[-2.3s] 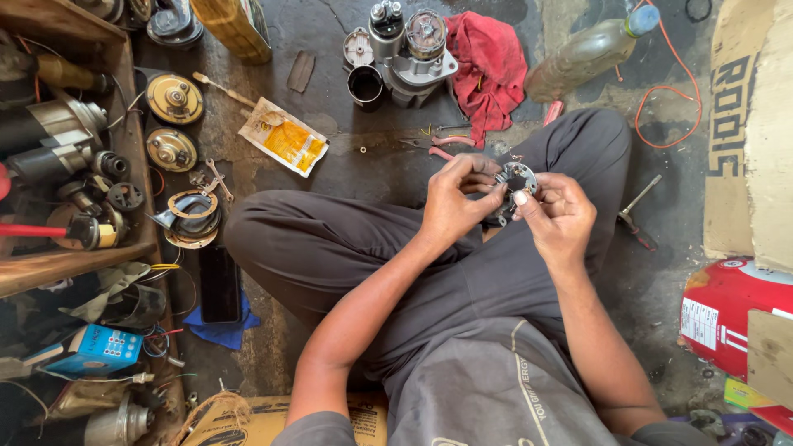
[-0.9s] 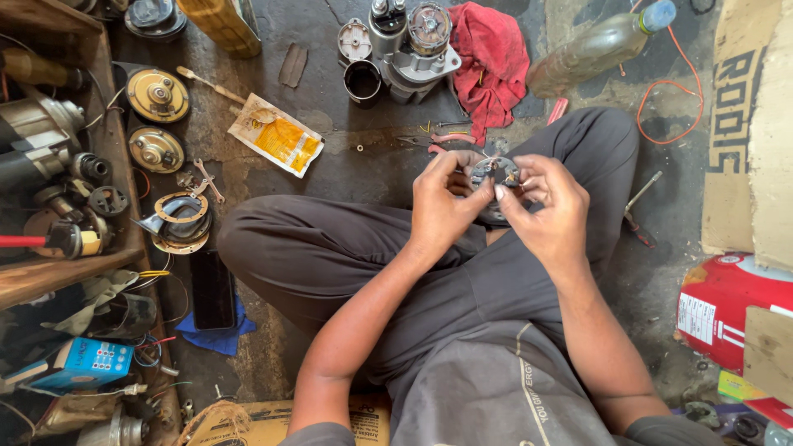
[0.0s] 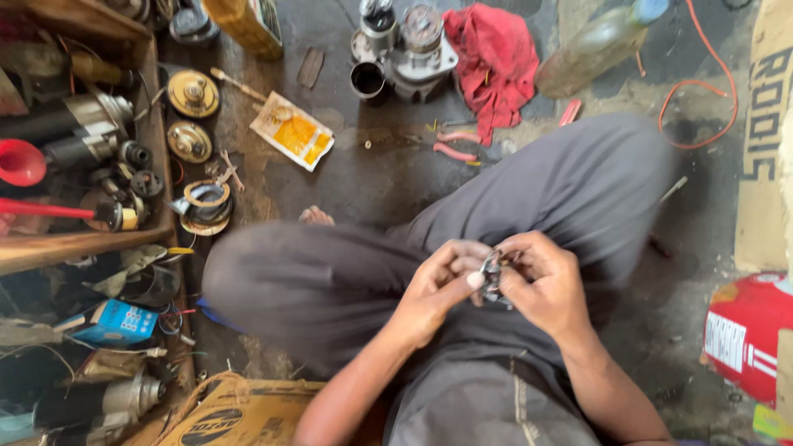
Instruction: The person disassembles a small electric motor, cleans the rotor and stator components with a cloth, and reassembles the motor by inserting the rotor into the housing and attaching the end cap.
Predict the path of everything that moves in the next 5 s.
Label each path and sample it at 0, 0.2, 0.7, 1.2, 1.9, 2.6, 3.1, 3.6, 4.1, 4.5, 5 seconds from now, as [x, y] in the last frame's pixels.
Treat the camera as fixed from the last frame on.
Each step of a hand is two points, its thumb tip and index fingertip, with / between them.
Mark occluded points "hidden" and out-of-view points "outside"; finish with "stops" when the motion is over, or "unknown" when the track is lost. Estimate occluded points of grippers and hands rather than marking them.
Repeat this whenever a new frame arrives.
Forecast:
round metal brush holder plate: [491, 278] [448, 256] [354, 146] [357, 143] [388, 177] [405, 200] [404, 193] [432, 136] [414, 189] [385, 171] [374, 148]
red cloth: [491, 62] [491, 62] [459, 37] outside stops
motor rotor with copper windings: hidden hidden hidden [457, 12] [465, 141] [397, 213] [403, 211] [440, 164] [409, 189] [378, 170] [371, 171]
left hand: [476, 281]/[485, 258] [422, 248]/[430, 229] [327, 136]/[337, 127] [330, 144]/[344, 125] [353, 163]/[382, 157] [380, 193]/[386, 198] [384, 193]/[386, 194] [400, 179]/[388, 113] [379, 230]/[421, 142] [364, 181]/[401, 128] [361, 145]/[393, 128]
right hand: [497, 270]/[498, 251] [467, 233]/[459, 214] outside outside [461, 160]/[477, 117] [401, 233]/[408, 190] [403, 229]/[416, 190] [428, 184]/[464, 154] [412, 217]/[442, 187] [378, 204]/[407, 176] [410, 165]/[413, 149]

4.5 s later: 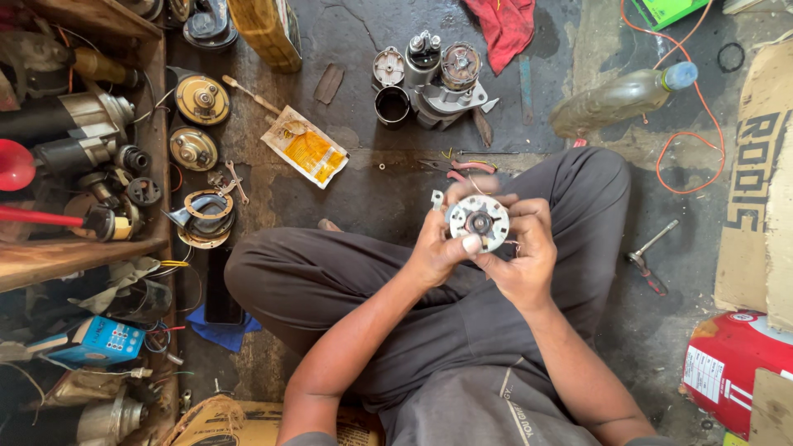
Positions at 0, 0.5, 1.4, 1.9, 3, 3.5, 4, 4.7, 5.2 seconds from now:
round metal brush holder plate: [478, 223] [460, 196] [469, 202] [465, 184] [468, 183] [454, 173] [434, 163] [449, 182] [441, 173]
motor rotor with copper windings: [478, 224] [460, 219] [465, 221] [462, 205] [464, 203] [453, 199] hidden hidden [446, 197]
left hand: [474, 238]/[494, 183] [454, 195]/[474, 177] [478, 207]/[477, 184] [472, 188]/[472, 164] [475, 181]/[476, 163] [455, 171]/[461, 155] [442, 161]/[441, 147] [462, 177]/[455, 161] [443, 164]/[452, 162]
right hand: [465, 252]/[493, 226] [501, 218]/[499, 201] [486, 224]/[498, 224] [508, 200]/[488, 219] [486, 202]/[490, 208] [498, 199]/[480, 211] [474, 216]/[485, 204] [464, 202]/[467, 199] [470, 203]/[478, 200]

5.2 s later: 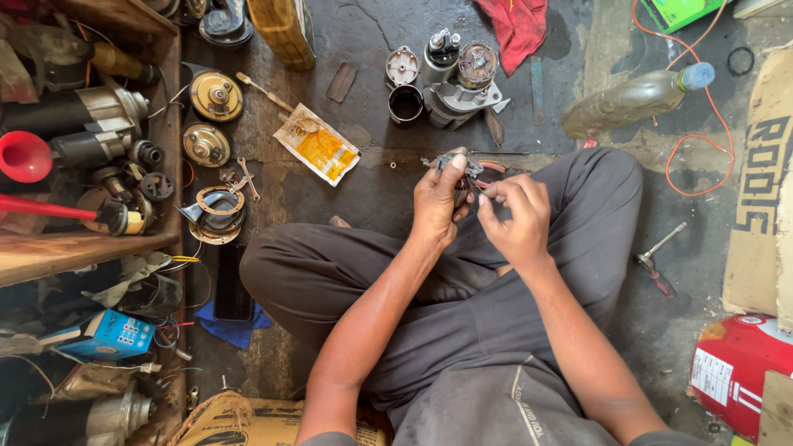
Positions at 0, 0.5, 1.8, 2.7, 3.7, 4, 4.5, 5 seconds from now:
round metal brush holder plate: [455, 167] [467, 165] [472, 168] [459, 159] [488, 187] [469, 177] [462, 165] [480, 179]
motor rotor with copper windings: [460, 191] [469, 192] [469, 193] [459, 187] [479, 209] [460, 205] [461, 195] [462, 189]
left hand: [457, 158]/[465, 157] [479, 166]/[478, 154] [470, 163]/[483, 152] [459, 154]/[467, 146] [494, 186]/[502, 172] [459, 173]/[483, 166] [455, 158]/[470, 150] [482, 180]/[475, 157]
right hand: [484, 197]/[492, 194] [488, 191]/[488, 189] [506, 183]/[499, 192] [484, 234]/[492, 240] [506, 211]/[502, 208] [530, 202]/[532, 200] [531, 170]/[543, 161] [504, 196]/[488, 212]

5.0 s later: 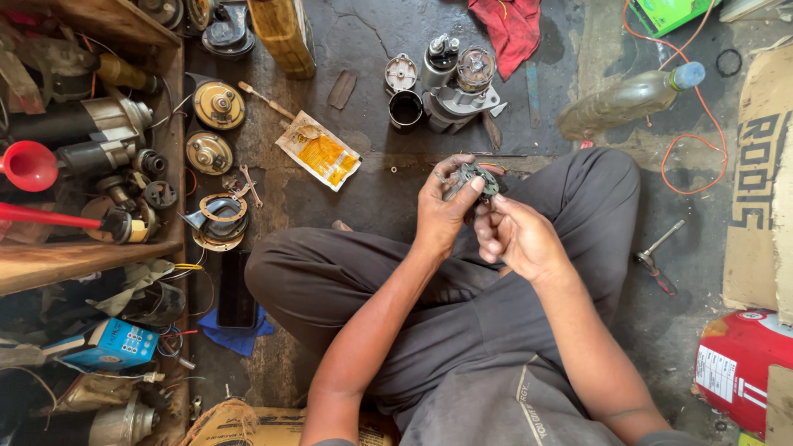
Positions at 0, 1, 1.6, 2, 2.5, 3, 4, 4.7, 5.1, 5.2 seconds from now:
right hand: [500, 196]/[485, 213] [502, 198]/[495, 214] [497, 210]/[508, 206] [490, 203]/[489, 210] [490, 208]/[497, 214] [503, 199]/[489, 216] [494, 212]/[503, 220] [496, 209]/[511, 207] [495, 205]/[495, 210] [498, 209]/[506, 211]

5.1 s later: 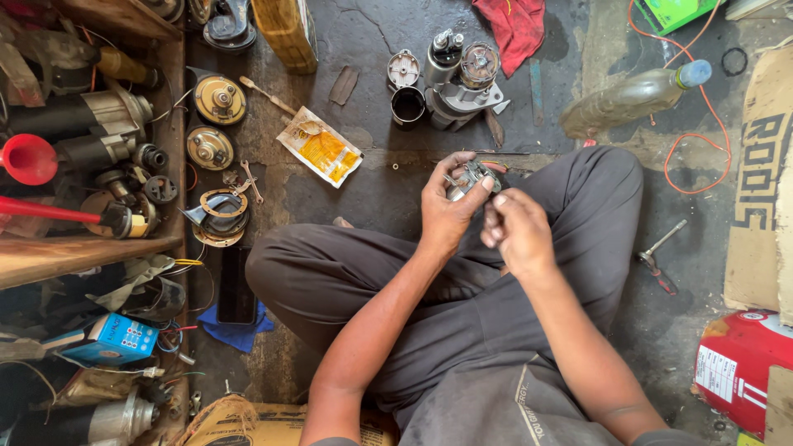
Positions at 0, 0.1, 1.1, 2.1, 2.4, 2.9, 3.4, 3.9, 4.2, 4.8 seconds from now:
round metal brush holder plate: [481, 176] [482, 177] [480, 177] [470, 171] [483, 180] [469, 174] [501, 187] [491, 188] [481, 184] [487, 195]
motor rotor with copper windings: [460, 188] [460, 188] [459, 189] [454, 184] [461, 189] [444, 188] [489, 206] [484, 215] [469, 209] [474, 206]
left hand: [490, 181]/[474, 155] [486, 179]/[471, 155] [489, 184]/[473, 156] [470, 171]/[463, 153] [486, 182]/[475, 160] [481, 195]/[449, 140] [505, 215]/[489, 163] [456, 173]/[505, 176] [453, 168]/[478, 170] [496, 194]/[491, 178]
right hand: [497, 200]/[497, 206] [501, 204]/[509, 206] [499, 203]/[502, 204] [490, 205]/[496, 194] [497, 200]/[500, 200] [530, 191]/[538, 181] [494, 219]/[501, 173] [487, 223]/[508, 161] [498, 207]/[525, 165] [511, 213]/[517, 212]

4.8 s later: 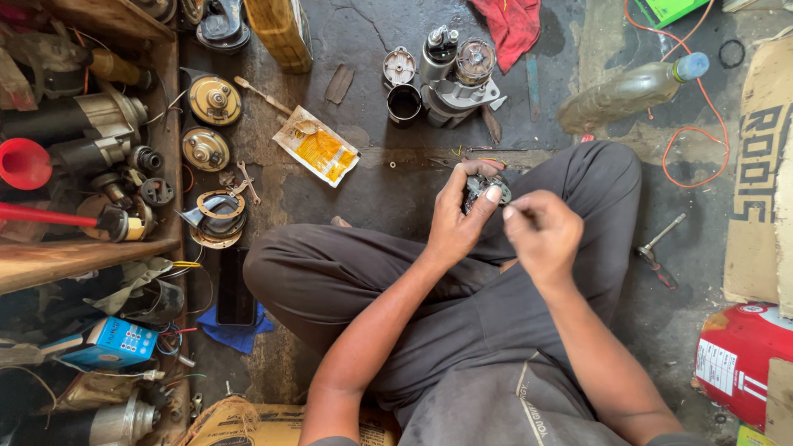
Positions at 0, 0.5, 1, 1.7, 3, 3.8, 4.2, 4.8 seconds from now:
left hand: [496, 189]/[491, 174] [498, 192]/[489, 177] [501, 190]/[489, 178] [499, 192]/[492, 178] [512, 209]/[499, 184] [501, 195]/[492, 182] [508, 206]/[499, 187] [512, 212]/[499, 188]
right hand: [512, 208]/[517, 208] [509, 214]/[509, 213] [519, 213]/[516, 214] [528, 215]/[511, 228] [527, 213]/[514, 226] [521, 221]/[521, 220] [521, 218]/[521, 215] [531, 219]/[521, 230]

